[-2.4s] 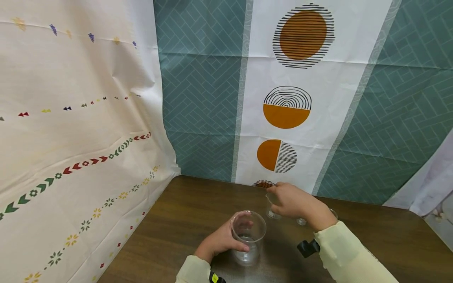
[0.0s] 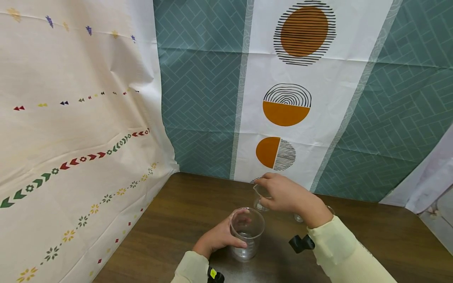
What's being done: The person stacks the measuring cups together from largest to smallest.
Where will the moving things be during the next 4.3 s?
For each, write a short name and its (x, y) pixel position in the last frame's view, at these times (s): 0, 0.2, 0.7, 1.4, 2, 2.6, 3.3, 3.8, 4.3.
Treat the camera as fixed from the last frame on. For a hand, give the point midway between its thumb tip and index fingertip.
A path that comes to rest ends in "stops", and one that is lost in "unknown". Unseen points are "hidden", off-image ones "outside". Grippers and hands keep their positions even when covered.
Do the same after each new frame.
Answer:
medium clear glass measuring cup: (264, 197) (262, 197) (260, 199) (256, 202) (254, 205) (252, 209) (249, 213) (248, 217) (247, 220)
right hand: (256, 192) (255, 192) (252, 193) (249, 197) (248, 199) (247, 203) (242, 207) (240, 211) (240, 214)

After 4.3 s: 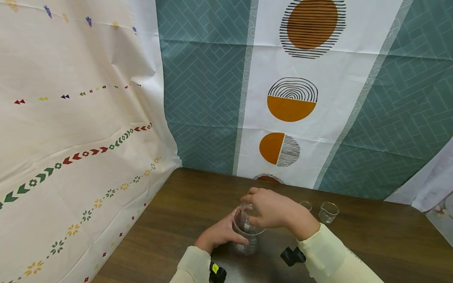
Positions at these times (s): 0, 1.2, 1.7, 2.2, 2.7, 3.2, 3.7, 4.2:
medium clear glass measuring cup: (250, 217) (247, 223) (246, 225) (246, 227) (246, 228) stops
right hand: (243, 211) (241, 220) (242, 224) (241, 224) stops

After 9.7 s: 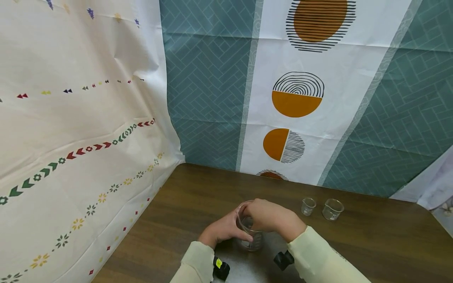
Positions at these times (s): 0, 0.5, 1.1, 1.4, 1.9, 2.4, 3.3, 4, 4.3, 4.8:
right hand: (245, 225) (248, 225) (249, 225) (249, 224) (249, 223) (250, 223) (253, 219) (255, 217) (256, 216) (259, 215)

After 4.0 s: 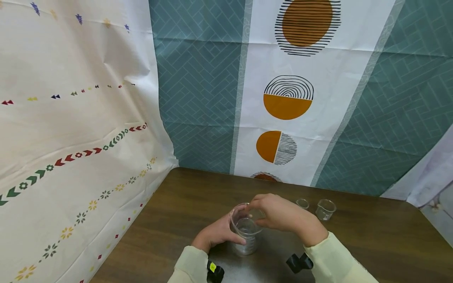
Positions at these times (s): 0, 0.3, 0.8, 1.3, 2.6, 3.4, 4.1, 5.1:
right hand: (249, 219) (250, 218) (252, 217) (255, 217) (259, 217) (263, 217) (266, 216) (273, 215)

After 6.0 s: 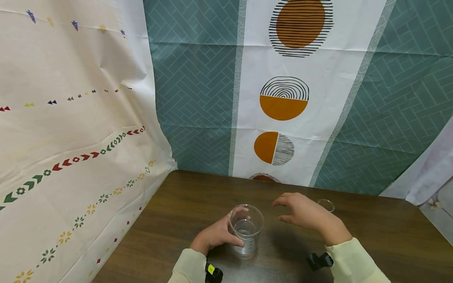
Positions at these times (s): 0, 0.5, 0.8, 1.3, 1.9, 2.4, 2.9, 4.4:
right hand: (275, 213) (278, 212) (279, 212) (282, 212) (283, 211) (285, 210) (287, 210) (292, 208)

